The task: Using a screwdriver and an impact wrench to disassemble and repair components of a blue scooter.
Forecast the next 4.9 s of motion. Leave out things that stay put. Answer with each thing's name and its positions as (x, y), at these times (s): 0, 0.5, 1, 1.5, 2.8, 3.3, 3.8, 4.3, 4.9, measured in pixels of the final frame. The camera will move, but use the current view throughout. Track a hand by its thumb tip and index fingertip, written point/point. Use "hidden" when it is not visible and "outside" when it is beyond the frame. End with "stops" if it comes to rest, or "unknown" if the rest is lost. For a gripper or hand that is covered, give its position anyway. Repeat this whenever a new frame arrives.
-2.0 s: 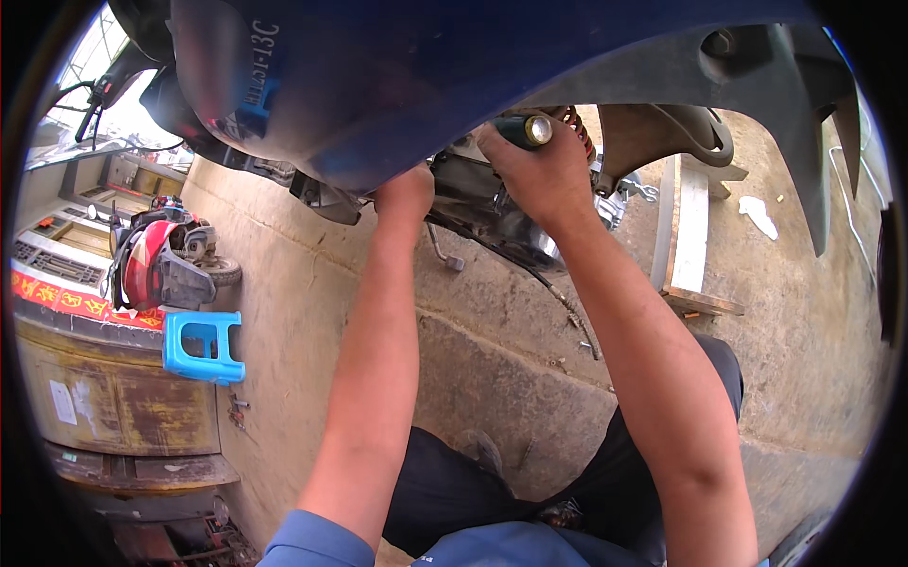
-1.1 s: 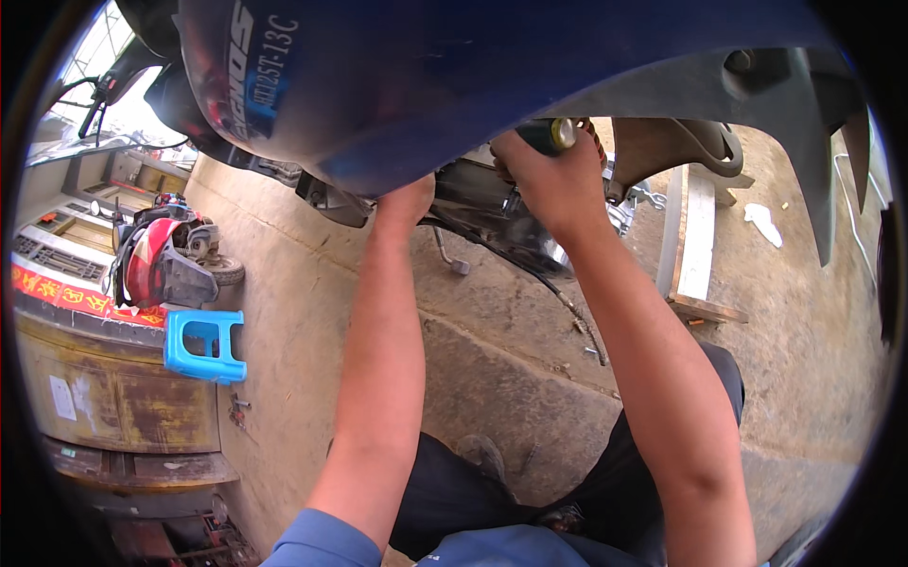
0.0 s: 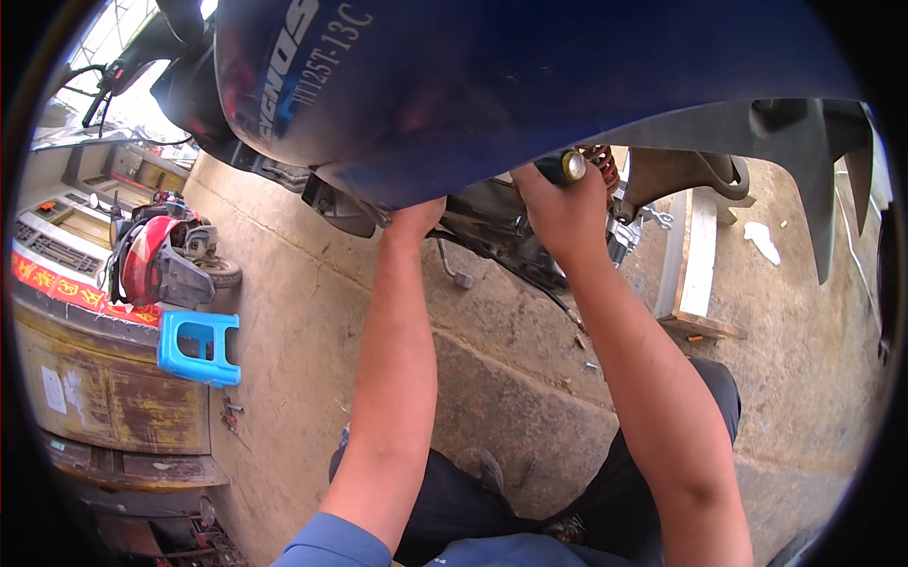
green and yellow handled screwdriver: (550, 167) (542, 157) (540, 159) (536, 161) (620, 166) (624, 173) (512, 411) (543, 386) (543, 386)
left hand: (442, 160)/(441, 147) (433, 165)/(440, 142) (432, 159)/(442, 146) (432, 159)/(434, 148) (421, 168)/(416, 164) (421, 163)/(408, 151) (432, 176)/(422, 173) (446, 180)/(455, 173) (503, 177)/(513, 175)
right hand: (515, 158)/(522, 163) (516, 156)/(523, 165) (514, 159)/(521, 162) (520, 162)/(526, 160) (598, 180)/(600, 156) (604, 182)/(601, 163) (520, 412)/(508, 402) (519, 415)/(523, 409) (597, 128)/(607, 110)

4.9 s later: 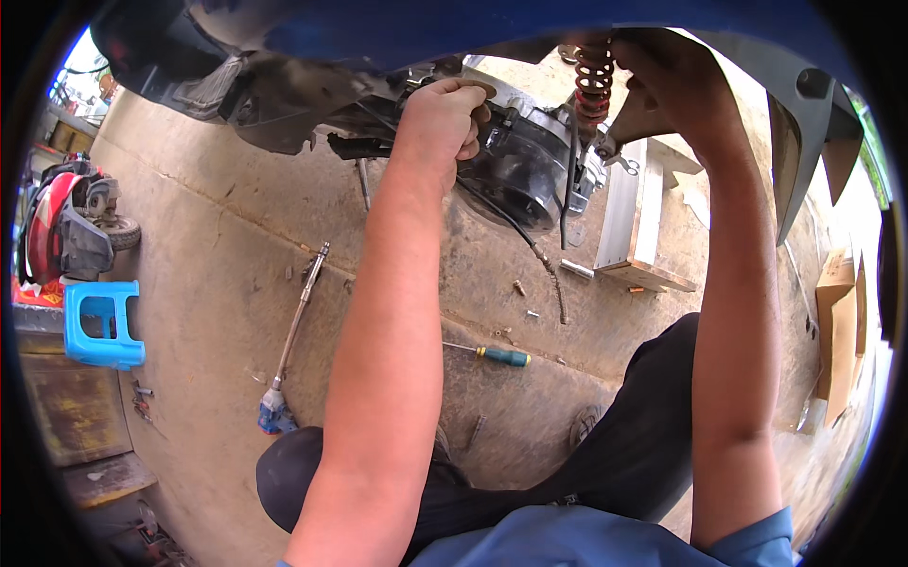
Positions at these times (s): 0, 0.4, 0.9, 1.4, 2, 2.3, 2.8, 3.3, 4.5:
left hand: (478, 93)/(488, 93) (492, 94)/(499, 100) (450, 98)/(464, 77) (396, 66)/(399, 66) (391, 70)/(384, 67) (393, 58)/(384, 59) (394, 57)/(387, 59) (392, 55)/(380, 59) (413, 71)/(392, 67)
right hand: (609, 56)/(611, 47) (602, 162)/(587, 136) (571, 213)/(570, 200) (517, 165)/(522, 150) (457, 34)/(459, 23) (426, 34)/(427, 22) (440, 24)/(438, 9) (427, 20)/(420, 2) (422, 34)/(410, 12)

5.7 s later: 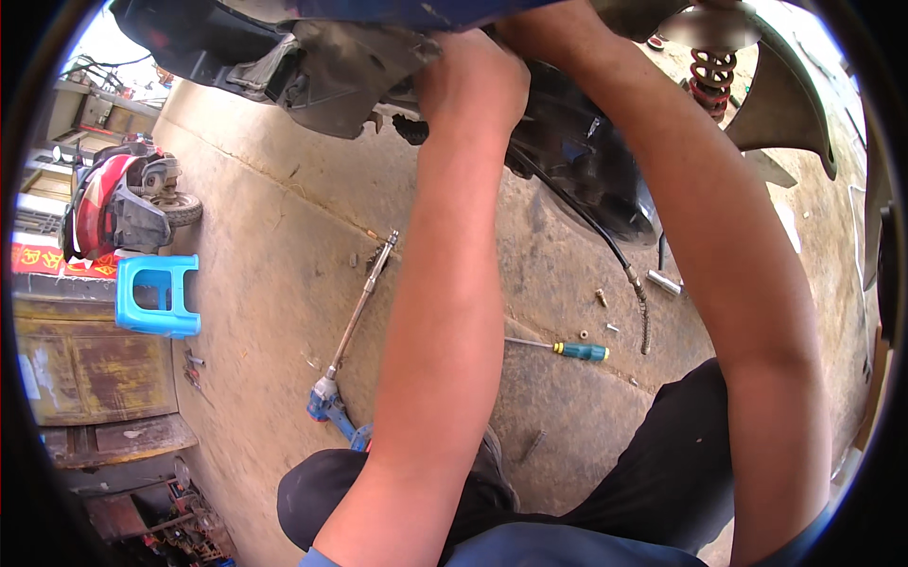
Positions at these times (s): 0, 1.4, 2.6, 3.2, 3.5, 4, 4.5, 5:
blue cordless impact wrench with long extension: (325, 390) (325, 390) (325, 390) (330, 388) (325, 388) (312, 431) (313, 439) (298, 407)
left hand: (506, 39)/(477, 44) (501, 36)/(480, 39) (411, 215)/(406, 178) (350, 402)/(355, 408) (336, 408)/(355, 410) (333, 452)/(345, 435) (340, 452)/(360, 427) (324, 424)/(352, 396)
right hand: outside (527, 18)/outside (589, 243)/(586, 224) (470, 359)/(470, 349) (468, 355)/(476, 345) (478, 255)/(456, 266) (363, 247)/(377, 289) (366, 132)/(364, 186)

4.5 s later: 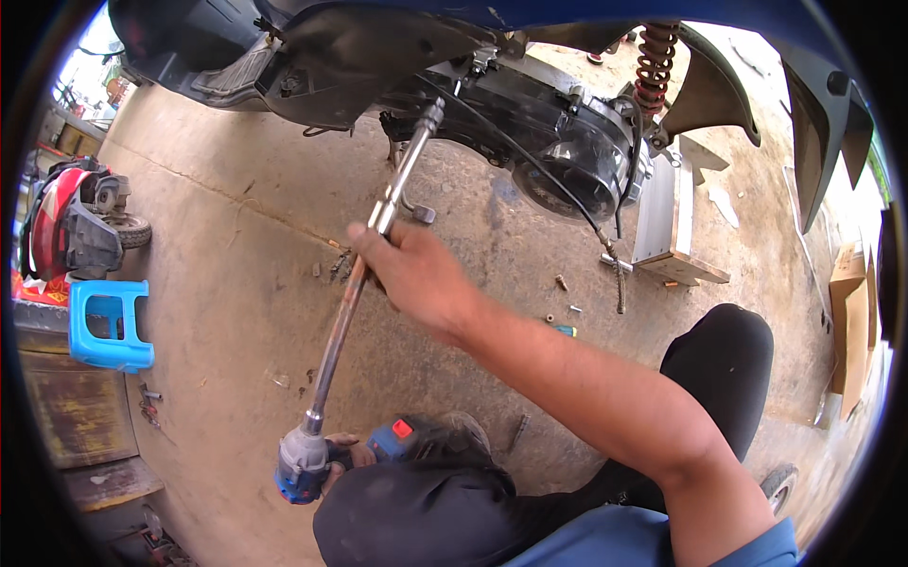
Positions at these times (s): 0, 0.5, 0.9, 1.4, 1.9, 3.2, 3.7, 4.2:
blue cordless impact wrench with long extension: (304, 451) (289, 409) (278, 394) (234, 388) (247, 390) (253, 373) (262, 375) (264, 378)
left hand: (333, 462)/(347, 435) (317, 428)/(340, 398) (304, 415)/(322, 386) (272, 395)/(260, 366) (284, 409)/(301, 387) (281, 393)/(311, 397) (292, 397)/(323, 398) (295, 399)/(324, 400)
right hand: (358, 229)/(367, 274) (363, 123)/(359, 172) (369, 108)/(361, 154) (367, 101)/(351, 150) (389, 103)/(365, 144) (365, 122)/(349, 156) (366, 122)/(351, 162) (396, 127)/(388, 193)

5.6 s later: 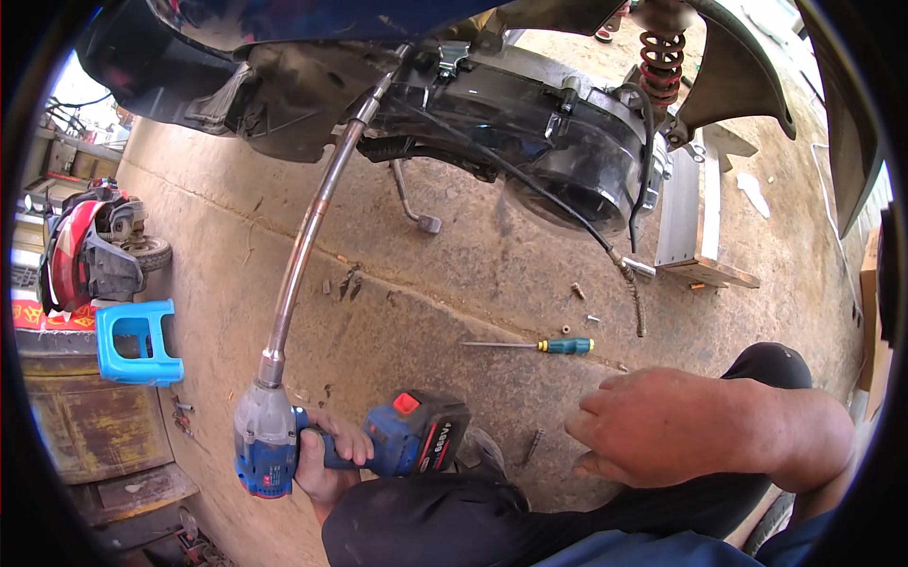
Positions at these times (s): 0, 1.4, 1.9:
left hand: (295, 429)/(326, 427) (289, 437)/(328, 399) (311, 468)/(319, 412)
right hand: (593, 465)/(605, 436) (571, 393)/(579, 363) (575, 361)/(587, 330)

